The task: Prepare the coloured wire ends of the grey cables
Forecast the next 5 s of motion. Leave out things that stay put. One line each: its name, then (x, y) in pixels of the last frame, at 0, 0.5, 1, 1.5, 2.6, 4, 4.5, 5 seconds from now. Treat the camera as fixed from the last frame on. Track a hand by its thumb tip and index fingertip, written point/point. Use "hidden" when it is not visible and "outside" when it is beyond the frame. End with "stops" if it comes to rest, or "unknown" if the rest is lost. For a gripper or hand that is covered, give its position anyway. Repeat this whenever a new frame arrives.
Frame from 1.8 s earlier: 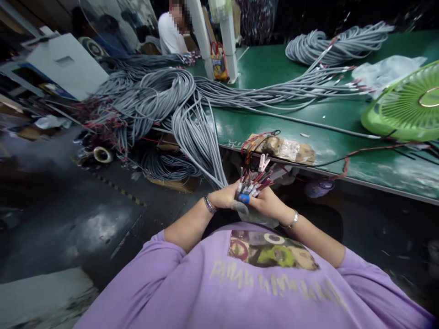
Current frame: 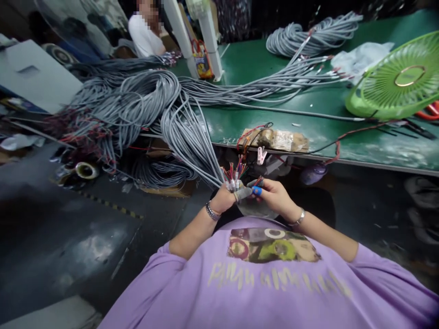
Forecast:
left hand: (253, 194)/(246, 195) (256, 187)/(251, 190) (257, 179)/(250, 181) (251, 175)/(247, 178) (252, 176)/(249, 179) (260, 189)/(253, 191) (262, 190)/(254, 190) (255, 183)/(249, 185)
right hand: (251, 190)/(250, 190) (251, 181)/(255, 180) (254, 175)/(255, 175) (252, 179)/(255, 179) (254, 176)/(255, 178) (257, 183)/(254, 176) stops

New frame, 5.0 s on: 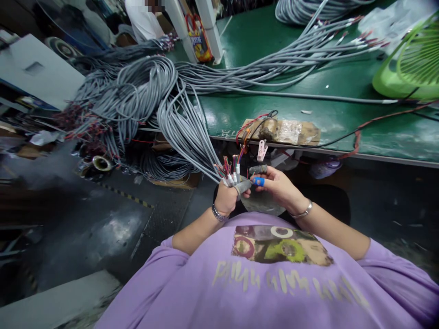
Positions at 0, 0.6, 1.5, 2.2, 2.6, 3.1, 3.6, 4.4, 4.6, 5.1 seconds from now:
left hand: (253, 182)/(248, 182) (249, 180)/(245, 183) (258, 193)/(250, 195) (263, 171)/(256, 175) (263, 172)/(256, 175) (261, 177)/(254, 179) (262, 170)/(255, 174) (258, 174)/(252, 176) (257, 170)/(251, 173) (258, 169)/(253, 173)
right hand: (253, 180)/(252, 173) (253, 178)/(255, 179) (254, 172)/(257, 168) (271, 141)/(255, 157) (268, 139)/(252, 153) (273, 137)/(257, 153) (267, 138)/(260, 150) (268, 139)/(257, 153) (264, 144)/(259, 154) (268, 136)/(259, 149)

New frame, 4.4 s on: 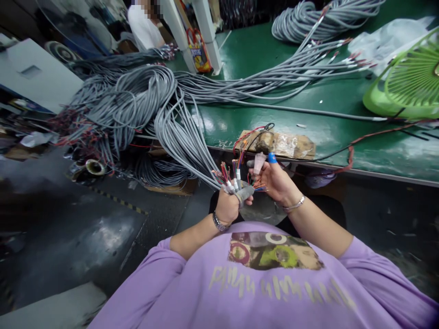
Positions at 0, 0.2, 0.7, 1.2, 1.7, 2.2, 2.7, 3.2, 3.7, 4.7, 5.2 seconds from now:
left hand: (254, 188)/(249, 189) (253, 184)/(248, 186) (255, 183)/(250, 186) (251, 185)/(246, 187) (251, 180)/(247, 183) (253, 181)/(248, 184) (247, 184)/(242, 187) (250, 179)/(245, 183) (254, 178)/(249, 182) (253, 190)/(247, 192) (261, 199)/(254, 198)
right hand: (265, 153)/(254, 166) (261, 157)/(256, 166) (265, 150)/(256, 161) (269, 151)/(254, 165) (267, 151)/(255, 164) (268, 150)/(256, 162) (275, 156)/(262, 171) (265, 156)/(259, 166) unknown

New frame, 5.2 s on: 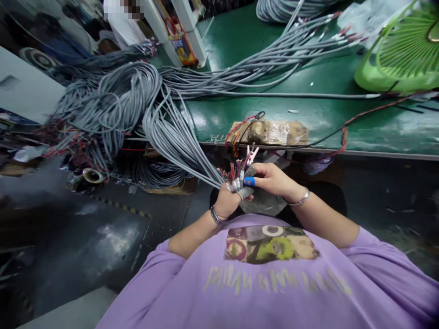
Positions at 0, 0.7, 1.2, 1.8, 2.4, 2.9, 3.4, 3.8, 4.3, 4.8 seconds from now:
left hand: (257, 189)/(250, 190) (245, 188)/(244, 187) (239, 178)/(240, 184) (240, 175)/(239, 183) (245, 176)/(243, 182) (254, 173)/(250, 179) (254, 178)/(249, 182) (250, 174)/(247, 181) (253, 172)/(250, 179) (251, 178)/(248, 184)
right hand: (246, 181)/(247, 183) (237, 181)/(242, 183) (239, 177)/(244, 177) (239, 174)/(244, 175) (264, 145)/(251, 159) (259, 139)/(241, 157) (265, 139)/(249, 156) (258, 144)/(249, 156) (258, 142)/(244, 154) (264, 148)/(248, 165)

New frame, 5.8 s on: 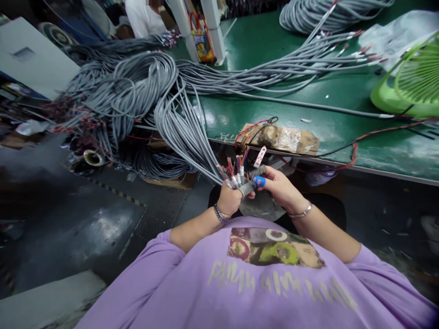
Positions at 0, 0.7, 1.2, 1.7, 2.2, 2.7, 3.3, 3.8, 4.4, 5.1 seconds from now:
left hand: (256, 183)/(251, 188) (258, 188)/(252, 194) (253, 184)/(250, 188) (253, 174)/(250, 180) (255, 174)/(252, 179) (256, 174)/(252, 180) (253, 182)/(250, 187) (256, 187)/(252, 192) (252, 182)/(249, 187) (250, 183)/(248, 188)
right hand: (252, 180)/(255, 178) (269, 166)/(273, 168) (252, 179)/(257, 180) (263, 155)/(259, 164) (272, 145)/(257, 159) (269, 144)/(256, 156) (266, 167)/(257, 179) (260, 180)/(262, 182) (258, 177)/(257, 179) (250, 179)/(250, 178)

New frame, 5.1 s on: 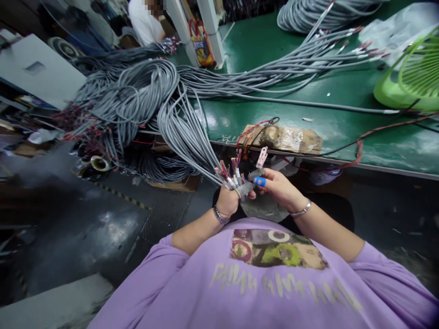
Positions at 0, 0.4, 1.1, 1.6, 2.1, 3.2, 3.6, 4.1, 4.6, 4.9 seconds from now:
left hand: (252, 184)/(252, 189) (254, 183)/(252, 188) (250, 179)/(249, 184) (250, 179)/(249, 184) (256, 188)/(251, 194) (262, 176)/(257, 182) (259, 181)/(255, 187) (259, 175)/(256, 181) (259, 176)/(255, 183) (255, 177)/(253, 184)
right hand: (253, 180)/(253, 179) (253, 177)/(256, 179) (250, 176)/(254, 179) (256, 176)/(257, 179) (252, 175)/(255, 177) (273, 144)/(258, 157) (277, 144)/(257, 159) (269, 146)/(257, 159) (276, 144)/(258, 158) (272, 144)/(261, 157)

